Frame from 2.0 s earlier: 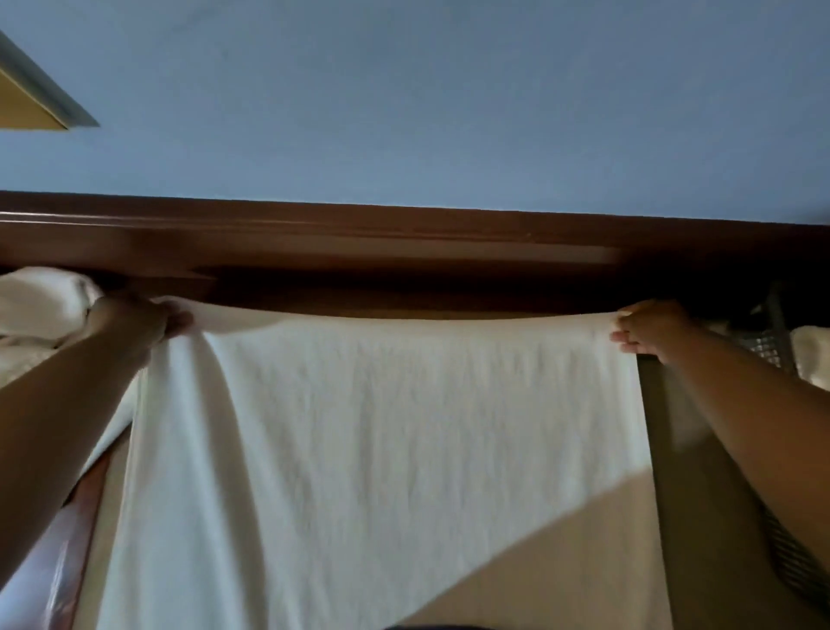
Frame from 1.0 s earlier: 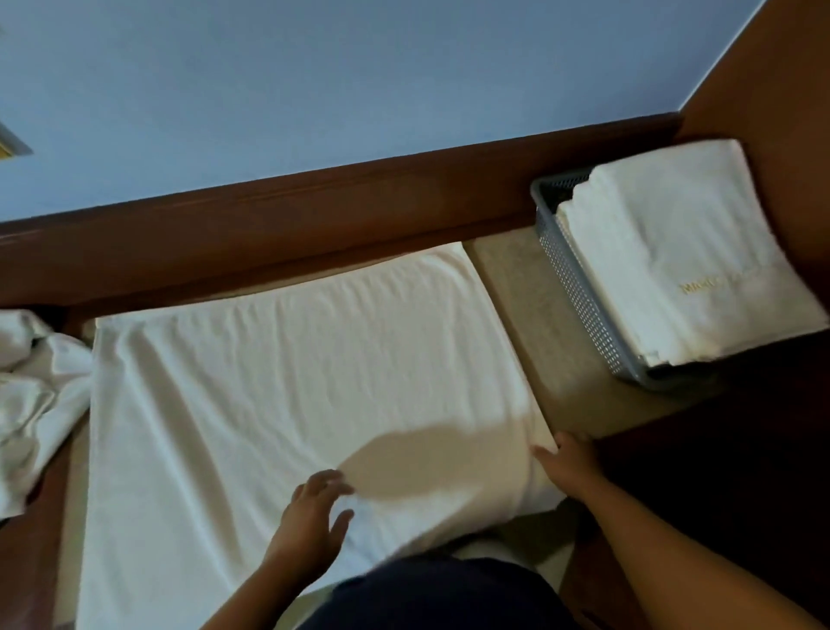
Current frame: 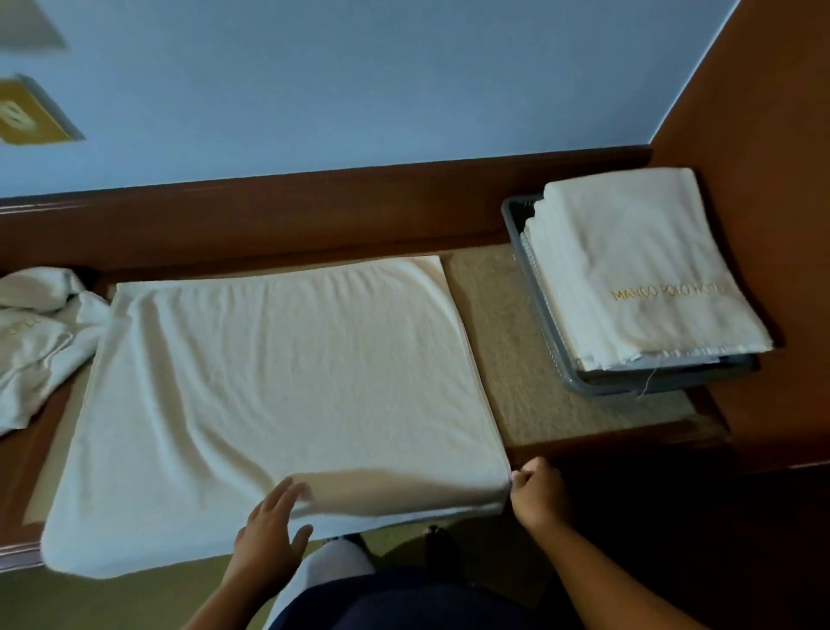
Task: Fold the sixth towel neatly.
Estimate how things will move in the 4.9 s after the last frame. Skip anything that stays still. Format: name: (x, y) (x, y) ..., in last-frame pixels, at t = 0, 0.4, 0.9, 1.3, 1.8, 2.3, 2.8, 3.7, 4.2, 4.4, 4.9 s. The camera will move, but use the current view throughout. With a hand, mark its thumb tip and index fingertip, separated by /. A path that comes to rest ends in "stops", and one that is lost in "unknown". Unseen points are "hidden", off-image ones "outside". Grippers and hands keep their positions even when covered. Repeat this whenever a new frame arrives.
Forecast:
white hotel towel with gold lettering: (279, 403) (292, 403) (275, 402) (261, 403) (258, 399) (214, 399) (230, 384) (259, 381) (280, 381) stops
left hand: (311, 525)/(302, 482) (193, 528)/(173, 500) (68, 508)/(40, 522) (28, 514)/(38, 517) (49, 505)/(48, 506) (33, 512)/(43, 513) (58, 456)/(60, 457) (94, 397)/(76, 401) (212, 356)/(203, 328) (280, 336)/(253, 309) (286, 305)/(255, 281)
right hand: (517, 473)/(520, 476) (403, 477)/(400, 466) (276, 489)/(276, 466) (228, 470)/(231, 448) (189, 408)/(222, 357) (108, 450)/(79, 425) (131, 357)/(134, 326) (156, 390)/(141, 363) (315, 335)/(320, 304) (393, 314)/(417, 288) (412, 279)/(438, 259)

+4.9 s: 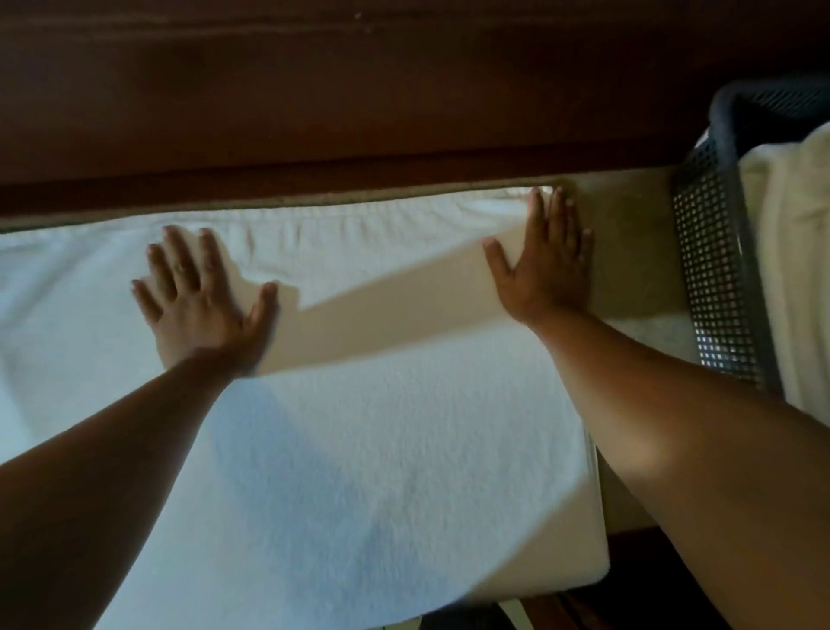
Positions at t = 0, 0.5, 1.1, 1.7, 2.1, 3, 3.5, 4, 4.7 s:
white hotel towel with gold lettering: (292, 409) (292, 409) (292, 409) (311, 401) (410, 375) (400, 402) (405, 433) (414, 384) (414, 384)
left hand: (268, 285)/(200, 235) (250, 307)/(197, 242) outside outside outside outside outside outside (284, 305)/(223, 259)
right hand: (494, 238)/(540, 196) (502, 233)/(558, 192) (64, 498)/outside (14, 393)/(11, 402) (296, 280)/(278, 270) outside outside outside (308, 280)/(336, 214)

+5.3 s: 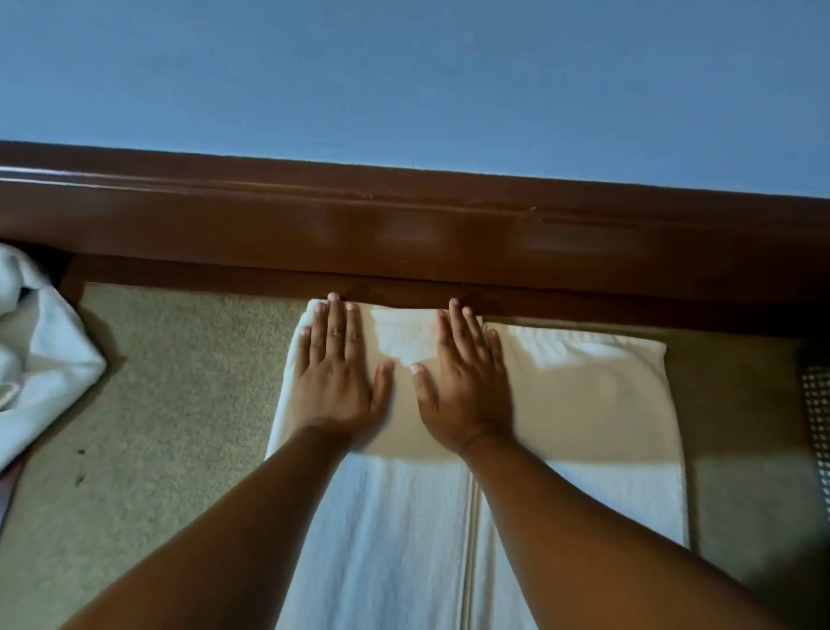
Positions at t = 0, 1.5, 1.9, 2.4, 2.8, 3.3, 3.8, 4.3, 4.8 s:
white hotel towel with gold lettering: (473, 500) (398, 593) (383, 543) (380, 515) (367, 554) (371, 540) (378, 528) stops
left hand: (385, 362)/(344, 307) outside outside outside outside (439, 469)/(417, 410) (380, 341)/(370, 287) outside/(274, 596) outside
right hand: (421, 364)/(447, 313) outside outside outside outside outside/(413, 598) (428, 348)/(460, 305) outside outside

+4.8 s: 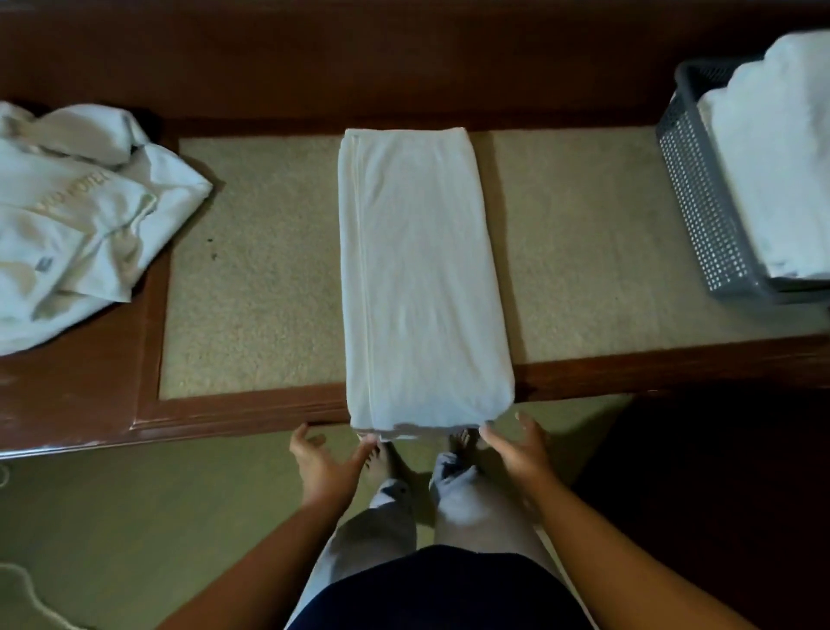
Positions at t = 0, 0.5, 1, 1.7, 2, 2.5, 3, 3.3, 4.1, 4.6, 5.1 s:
white hotel towel with gold lettering: (421, 286) (424, 314) (435, 353) (443, 324) (441, 276) (436, 262) (436, 246) (430, 242) (417, 249) (409, 103) (382, 237)
left hand: (377, 437)/(309, 424) (405, 479)/(378, 486) (408, 539)/(390, 529) (400, 459)/(414, 454) (402, 356)/(401, 300) (354, 285)/(374, 257) (368, 214)/(379, 197) (365, 150)/(366, 152) (380, 133)/(353, 163) (324, 135)/(323, 105) (314, 319)/(308, 324)
right hand: (475, 431)/(510, 419) (480, 449)/(486, 453) (540, 519)/(540, 508) (595, 453)/(577, 443) (563, 364)/(565, 311) (575, 259)/(564, 245) (548, 190)/(542, 172) (508, 146)/(512, 159) (452, 138)/(464, 148) (516, 132)/(524, 83) (459, 302)/(469, 291)

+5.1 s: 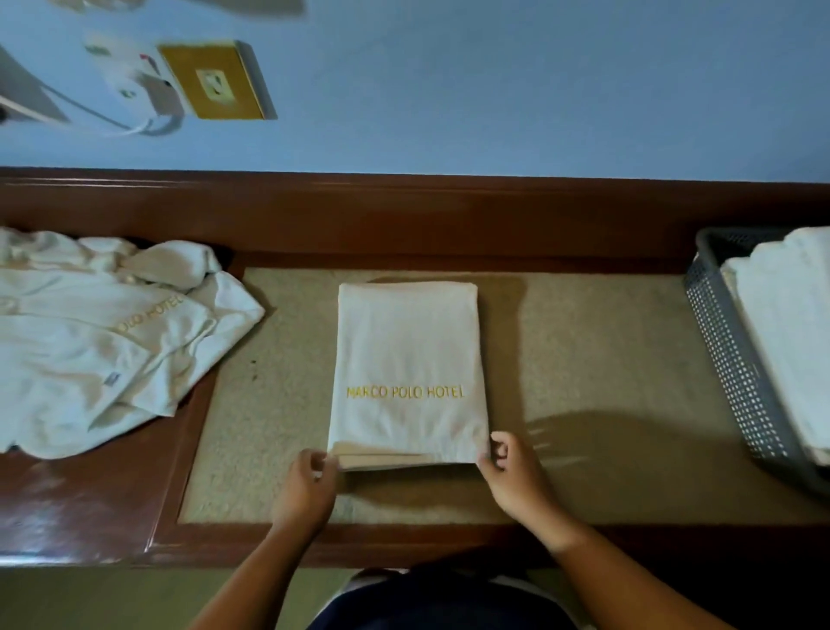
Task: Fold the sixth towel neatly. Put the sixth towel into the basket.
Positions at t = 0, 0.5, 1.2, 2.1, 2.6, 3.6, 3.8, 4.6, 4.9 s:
white hotel towel with gold lettering: (409, 373) (409, 378) (414, 423) (412, 421) (412, 421) (424, 411) (477, 409) outside outside
left hand: (334, 457)/(328, 460) (348, 444)/(347, 451) (345, 511)/(341, 517) (405, 434)/(395, 390) (412, 353)/(407, 317) (376, 455)/(383, 453) (427, 422)/(438, 422) outside outside
right hand: (478, 453)/(489, 439) (475, 435)/(483, 449) (479, 506)/(486, 510) (423, 441)/(429, 397) (426, 363)/(434, 327) (477, 436)/(477, 434) (534, 414)/(527, 411) outside outside

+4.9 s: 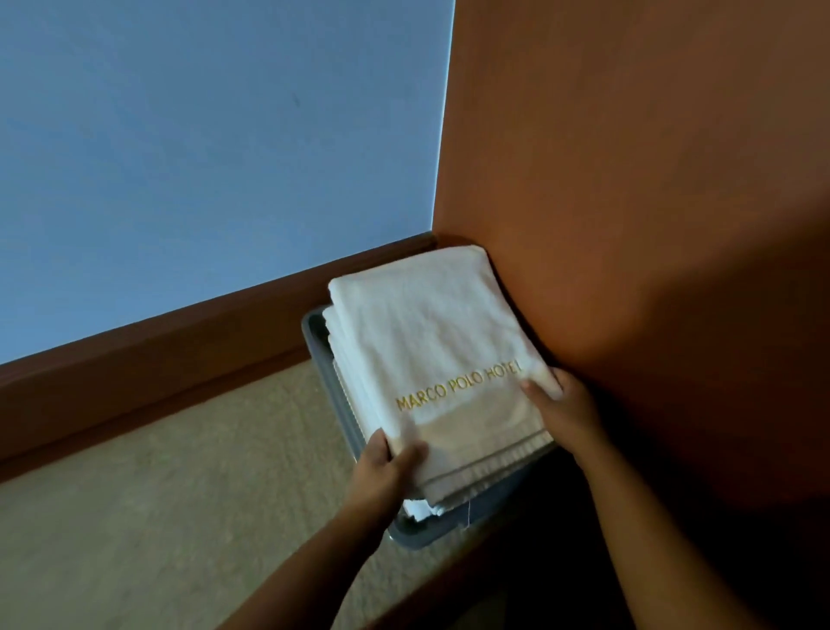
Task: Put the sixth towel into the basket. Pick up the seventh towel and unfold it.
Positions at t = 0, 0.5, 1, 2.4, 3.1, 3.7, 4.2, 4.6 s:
white hotel towel with gold lettering: (438, 370) (425, 354) (425, 354) (425, 354) hidden hidden hidden hidden
left hand: (427, 446)/(414, 435) (412, 408)/(364, 366) (416, 309)/(390, 275) (68, 556)/(86, 455) outside outside unknown
right hand: (521, 385)/(529, 384) (515, 372)/(521, 330) (427, 287)/(432, 256) (214, 507)/(226, 422) outside outside outside unknown

